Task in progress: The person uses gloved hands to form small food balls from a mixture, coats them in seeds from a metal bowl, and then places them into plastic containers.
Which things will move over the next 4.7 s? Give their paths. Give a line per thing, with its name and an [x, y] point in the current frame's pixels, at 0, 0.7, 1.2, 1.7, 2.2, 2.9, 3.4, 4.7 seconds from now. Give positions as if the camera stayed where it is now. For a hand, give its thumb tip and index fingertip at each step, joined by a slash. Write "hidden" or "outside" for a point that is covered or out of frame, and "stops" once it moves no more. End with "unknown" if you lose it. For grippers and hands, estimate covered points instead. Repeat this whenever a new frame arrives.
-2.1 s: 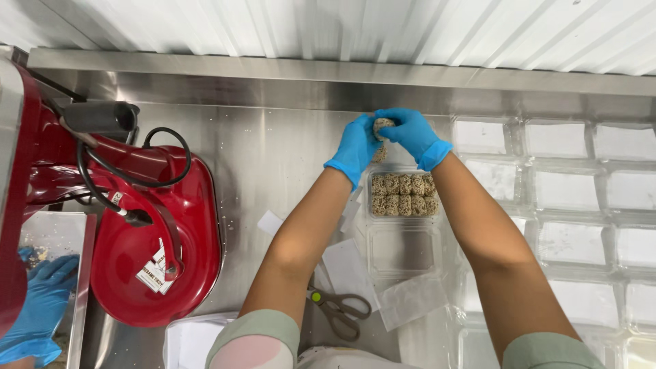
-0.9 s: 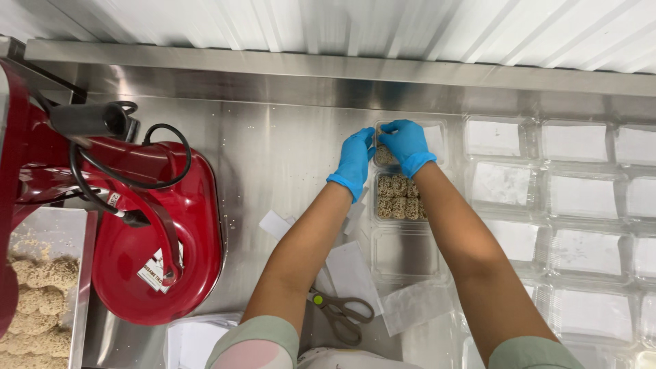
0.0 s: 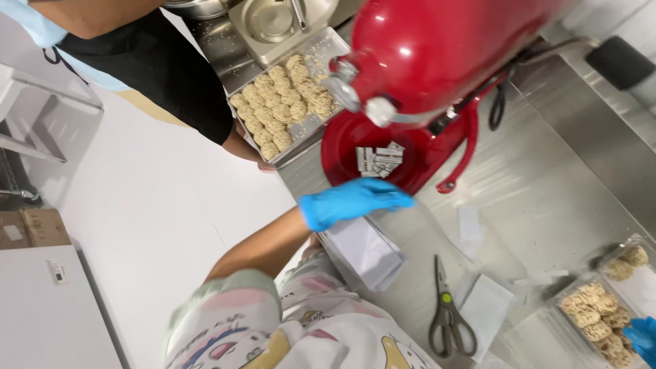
sesame-coated ball: hidden hidden hidden hidden [288, 136] [287, 136] [289, 136] [547, 285]
sesame-coated ball: hidden hidden hidden hidden [256, 127] [259, 113] [256, 124] [398, 238]
left hand: [399, 201]/[411, 202] [291, 111]/[298, 100] [272, 136]/[279, 122] [283, 135]/[280, 130] [249, 105]/[267, 114] [254, 111]/[269, 99] [258, 109]/[265, 110] [413, 224]/[419, 231]
right hand: [581, 295]/[585, 285] [297, 126]/[289, 109] [290, 138]/[284, 125] [286, 133]/[286, 120] [288, 121]/[284, 118] [285, 124]/[281, 117] [289, 122]/[280, 124] [551, 286]/[550, 265]

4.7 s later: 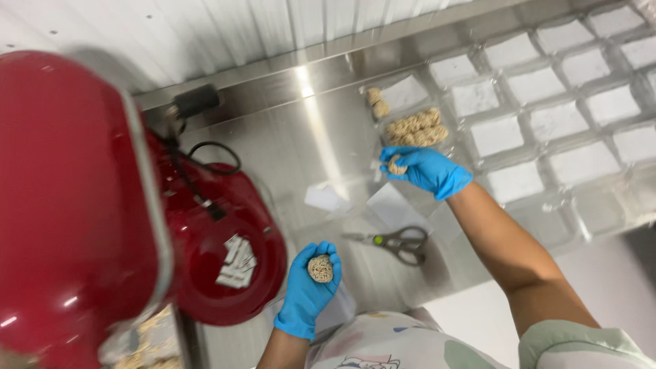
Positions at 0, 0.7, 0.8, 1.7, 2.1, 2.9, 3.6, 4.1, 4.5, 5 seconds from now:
sesame-coated ball: [397, 165] [396, 107] [398, 108] stops
sesame-coated ball: [321, 269] [353, 144] [364, 131] [400, 90] [391, 91] hidden hidden hidden hidden hidden
sesame-coated ball: hidden hidden hidden hidden hidden hidden hidden hidden [145, 331] [171, 325]
left hand: [313, 248]/[321, 247] [356, 118]/[361, 115] [367, 108]/[372, 108] [369, 76]/[372, 73] [370, 88]/[370, 85] [353, 184]/[361, 184] [137, 353]/[130, 344] [156, 322]/[152, 320] [130, 338]/[133, 325] [131, 332]/[134, 325]
right hand: [398, 164]/[383, 155] [399, 107]/[395, 95] [401, 106]/[397, 95] [405, 80]/[401, 68] [400, 87]/[399, 75] [373, 142]/[359, 134] [159, 326]/[143, 325] [164, 320]/[156, 314] [135, 320]/[128, 329] [155, 325]/[152, 320]

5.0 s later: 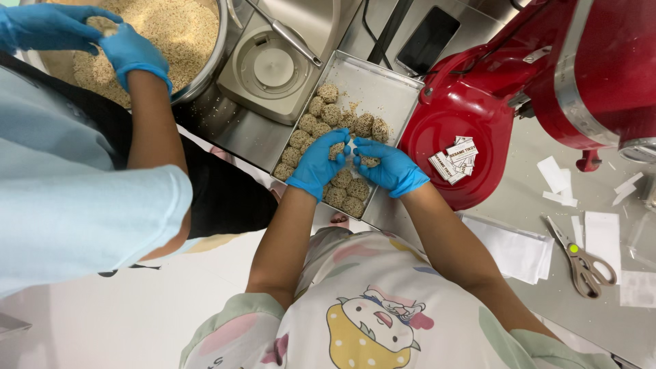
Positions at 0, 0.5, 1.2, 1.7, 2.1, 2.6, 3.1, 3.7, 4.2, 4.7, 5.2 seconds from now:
sesame-coated ball: [370, 159] [373, 159] [510, 213] outside outside outside stops
sesame-coated ball: [336, 150] [339, 154] [419, 207] outside outside outside outside hidden hidden hidden hidden
left hand: [341, 134]/[344, 131] [317, 99]/[320, 91] [417, 192]/[430, 188] outside outside outside outside outside outside [388, 177]/[384, 168] [429, 131]/[432, 125]
right hand: [363, 147]/[355, 140] [374, 145]/[360, 145] [521, 205]/[492, 194] outside outside outside outside outside outside [560, 276]/[532, 249] [337, 155]/[332, 133]

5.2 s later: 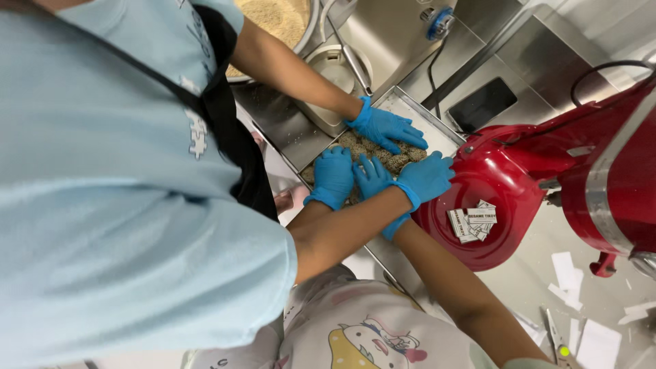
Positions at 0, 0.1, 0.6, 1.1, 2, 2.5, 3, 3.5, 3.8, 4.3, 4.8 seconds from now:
sesame-coated ball: hidden hidden hidden [397, 201] [401, 200] [381, 204] [534, 306] outside outside stops
sesame-coated ball: hidden hidden hidden [366, 186] [374, 186] [353, 198] [461, 269] [627, 340] [650, 342] outside outside
left hand: [439, 184]/[442, 179] [432, 185]/[436, 182] [356, 175]/[354, 171] [372, 168]/[378, 173] [375, 181]/[385, 167] [348, 189]/[359, 173] [470, 258]/[479, 256] [639, 329]/[649, 331] outside outside outside
right hand: [352, 183]/[353, 161] [355, 172]/[356, 150] [370, 182]/[370, 169] [401, 185]/[385, 181] [408, 193]/[390, 185] [380, 195]/[371, 187] [550, 318]/[521, 289] outside outside outside outside

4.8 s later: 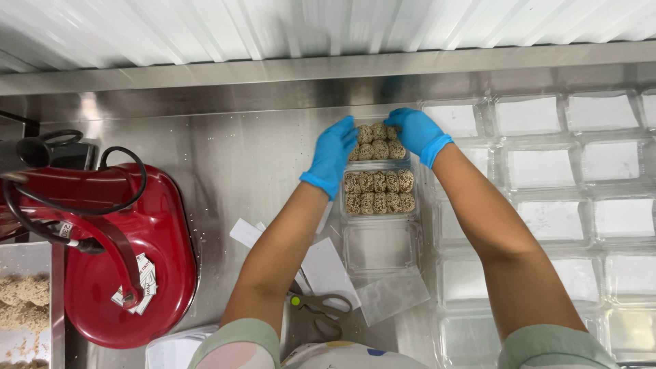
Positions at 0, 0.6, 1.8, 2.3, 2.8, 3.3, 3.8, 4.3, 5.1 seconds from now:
sesame-coated ball: [393, 131] [369, 125] stops
left hand: [349, 122]/[355, 117] [340, 144]/[337, 131] [366, 154]/[364, 127] [360, 148]/[339, 124] [359, 154]/[335, 130] [48, 363]/[62, 349] [49, 342]/[34, 337] [62, 328]/[63, 323] outside
right hand: [401, 133]/[386, 121] [391, 118]/[390, 119] [375, 131]/[377, 117] [381, 130]/[380, 119] [359, 147]/[358, 133] [235, 318]/[225, 300] [49, 343]/[20, 336] [55, 331]/[33, 332] [24, 339]/[23, 336]

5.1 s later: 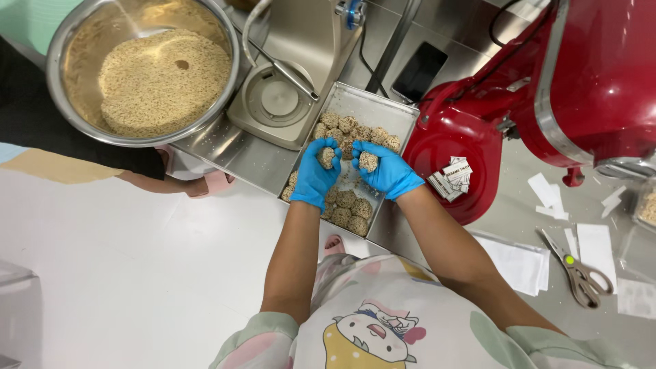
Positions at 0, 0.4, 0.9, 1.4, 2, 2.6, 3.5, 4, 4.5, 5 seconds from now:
sesame-coated ball: [368, 161] [368, 165] [371, 183] [391, 202] [644, 255] outside outside outside outside outside
sesame-coated ball: [327, 157] [326, 165] [329, 174] [352, 190] [554, 244] outside hidden hidden hidden outside
left hand: [324, 141]/[330, 141] [323, 155]/[332, 143] [326, 163]/[328, 153] [351, 175]/[357, 171] [556, 232]/[569, 230] outside outside outside outside outside
right hand: [365, 148]/[356, 145] [366, 155]/[352, 157] [369, 166]/[359, 169] [391, 187]/[376, 193] [654, 257]/[632, 237] outside outside outside outside outside

